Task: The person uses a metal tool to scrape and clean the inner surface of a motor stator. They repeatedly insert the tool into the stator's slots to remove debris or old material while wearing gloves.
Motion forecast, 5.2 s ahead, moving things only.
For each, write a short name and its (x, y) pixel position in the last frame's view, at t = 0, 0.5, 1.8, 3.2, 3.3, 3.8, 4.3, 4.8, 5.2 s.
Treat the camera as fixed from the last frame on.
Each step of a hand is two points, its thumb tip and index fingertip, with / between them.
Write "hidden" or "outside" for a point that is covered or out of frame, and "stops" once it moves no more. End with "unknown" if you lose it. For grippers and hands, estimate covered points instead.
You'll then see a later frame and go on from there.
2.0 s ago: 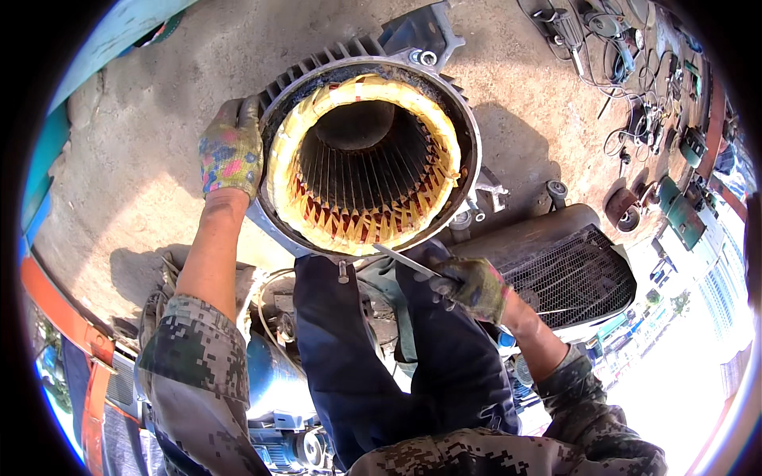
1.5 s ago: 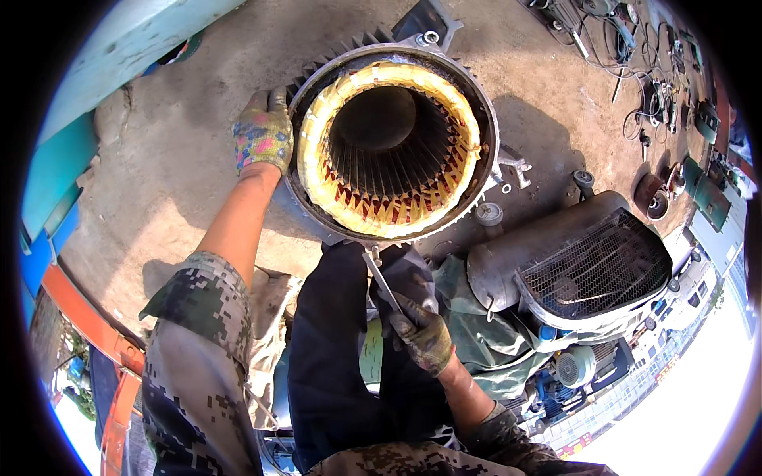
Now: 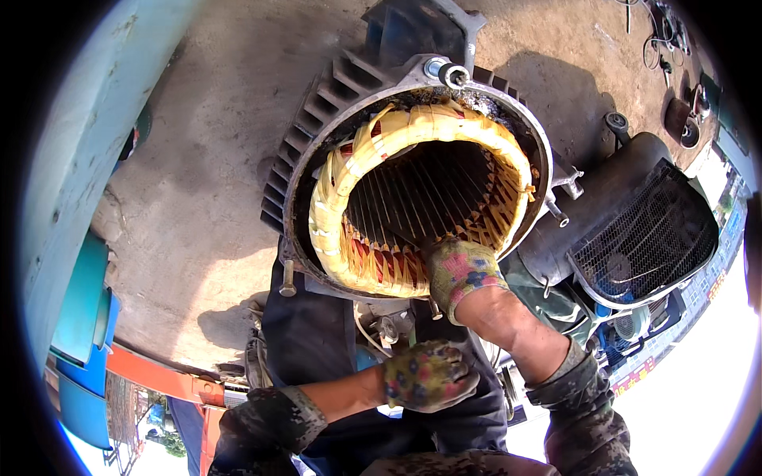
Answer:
flat metal scraper blade: (411, 240) hidden (463, 224) hidden hidden hidden hidden hidden hidden
left hand: (459, 384)/(467, 373) (448, 362)/(448, 359) (464, 360)/(466, 353) (546, 338)/(546, 330) (550, 333)/(549, 325) (550, 315)/(550, 309) (544, 305)/(541, 300) (544, 315)/(542, 312) (542, 312)/(539, 308)
right hand: (441, 277)/(429, 254) (430, 263)/(422, 247) (497, 269)/(486, 241) (503, 251)/(500, 243) (501, 246)/(497, 239) (462, 204)/(468, 202) (430, 185)/(437, 181) (442, 183)/(449, 179) (446, 203)/(451, 196)

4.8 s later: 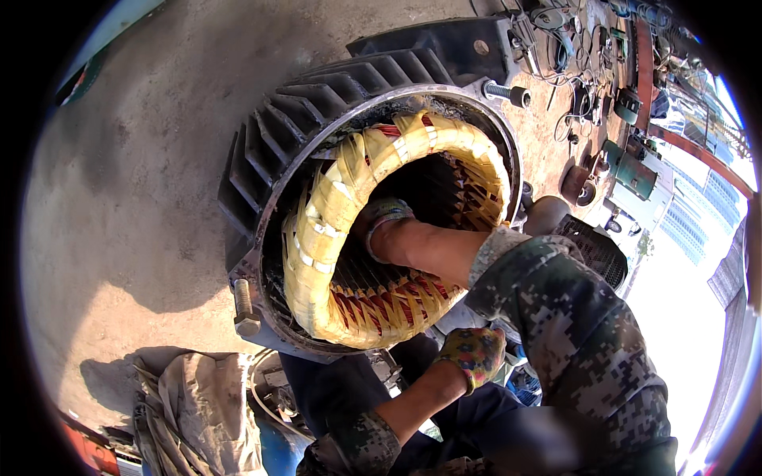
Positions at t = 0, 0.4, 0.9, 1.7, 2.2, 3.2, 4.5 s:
left hand: (491, 353)/(487, 351) (488, 351)/(483, 348) (496, 357)/(492, 353) (488, 348)/(484, 341) (511, 351)/(500, 351) (506, 346)/(497, 345) (468, 337)/(474, 321)
right hand: (375, 230)/(379, 227) (380, 250)/(381, 244) (380, 228)/(385, 229) (388, 229)/(394, 226) (438, 268)/(443, 261) (460, 257)/(460, 248) (537, 356)/(508, 359)

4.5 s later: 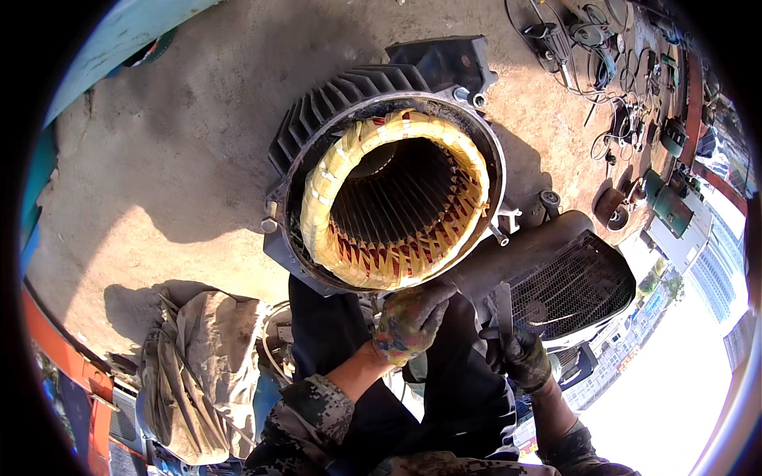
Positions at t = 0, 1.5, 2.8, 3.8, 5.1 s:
flat metal scraper blade: (505, 314) (457, 311) hidden hidden hidden
left hand: (443, 302)/(450, 288) (400, 240)/(413, 231) (337, 337)/(368, 323) (333, 328)/(369, 320) (325, 325)/(369, 313)
right hand: (503, 336)/(481, 337) (469, 336)/(445, 319) (432, 251)/(440, 241) (417, 218)/(424, 215) (420, 230)/(425, 226)

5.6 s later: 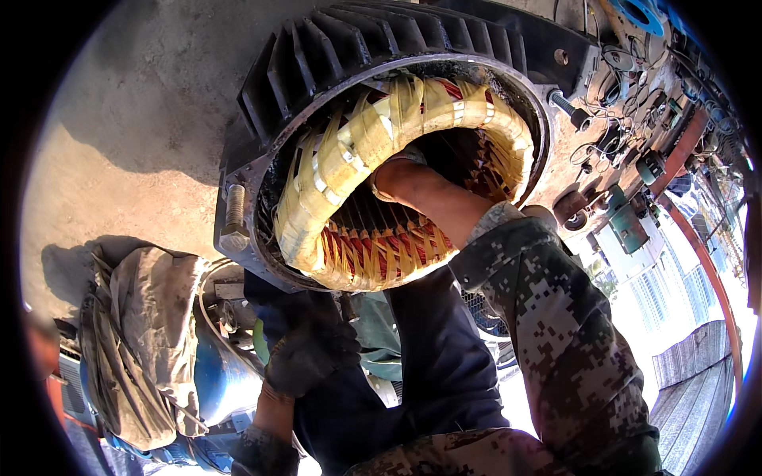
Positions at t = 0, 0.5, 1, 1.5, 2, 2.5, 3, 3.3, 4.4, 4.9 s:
left hand: (294, 331)/(331, 317) (287, 341)/(321, 325) (297, 340)/(330, 327) (302, 339)/(335, 326) (300, 337)/(334, 325) (299, 345)/(331, 332) (306, 339)/(339, 325) (304, 340)/(333, 324) (299, 339)/(333, 323) (318, 382)/(338, 371)
right hand: (371, 171)/(370, 160) (390, 195)/(389, 187) (403, 196)/(406, 194) (401, 199)/(404, 195) (387, 186)/(383, 180) (373, 183)/(368, 176) (411, 216)/(415, 208) (410, 217)/(410, 210) (378, 162)/(373, 151) (540, 453)/(504, 419)

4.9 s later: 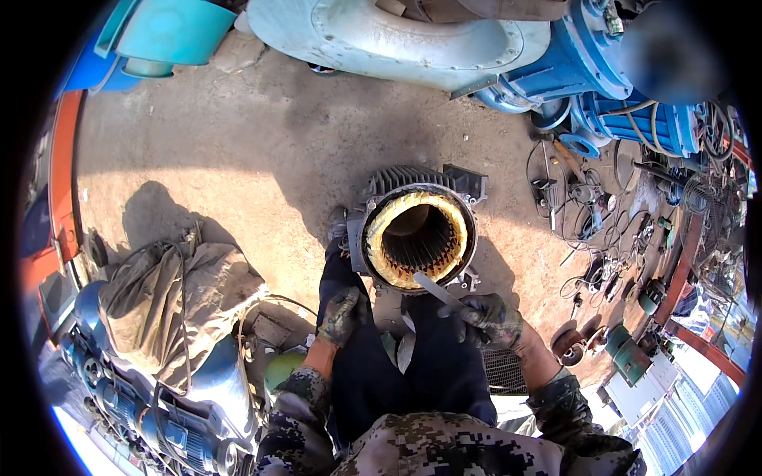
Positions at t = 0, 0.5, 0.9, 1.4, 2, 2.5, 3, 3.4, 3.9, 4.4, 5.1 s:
flat metal scraper blade: (437, 290) (440, 393) (409, 414) (403, 432) outside outside outside outside outside (445, 412) (452, 293)
left hand: (355, 292)/(365, 300) (406, 418)/(407, 404) outside/(384, 472) outside outside/(169, 461) outside outside outside outside (341, 360)/(364, 357) (407, 327)/(410, 332)
right hand: (463, 311)/(447, 311) (452, 414)/(441, 388) (431, 437)/(422, 415) (428, 451)/(417, 436) outside/(450, 464) outside outside/(461, 474) outside outside (458, 443)/(457, 416) (467, 307)/(461, 293)

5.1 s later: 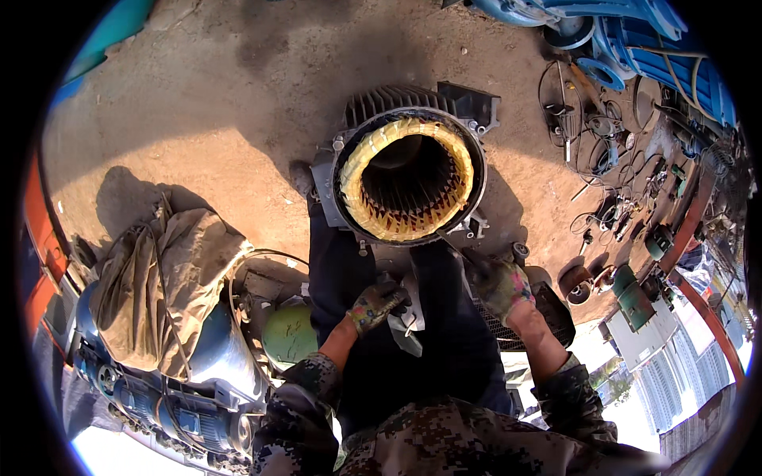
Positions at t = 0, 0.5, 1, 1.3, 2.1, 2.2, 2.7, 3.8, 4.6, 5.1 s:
flat metal scraper blade: (457, 251) (420, 218) (428, 217) (418, 214) (424, 218) (423, 221) (431, 210) hidden hidden hidden
left hand: (404, 291)/(408, 296) (392, 268)/(400, 280) (397, 266)/(405, 270) (396, 268)/(404, 271) (402, 260)/(408, 270) (404, 263)/(410, 270) (432, 249)/(428, 240) (451, 233)/(454, 201) (454, 230)/(458, 200) (457, 237)/(464, 209)
right hand: (475, 270)/(468, 251) (431, 233)/(419, 213) (445, 230)/(430, 220) (443, 229)/(431, 220) (438, 232)/(426, 220) (442, 234)/(430, 219) (452, 227)/(447, 223) (458, 232)/(453, 223) (461, 233)/(459, 227) (464, 218)/(464, 209)

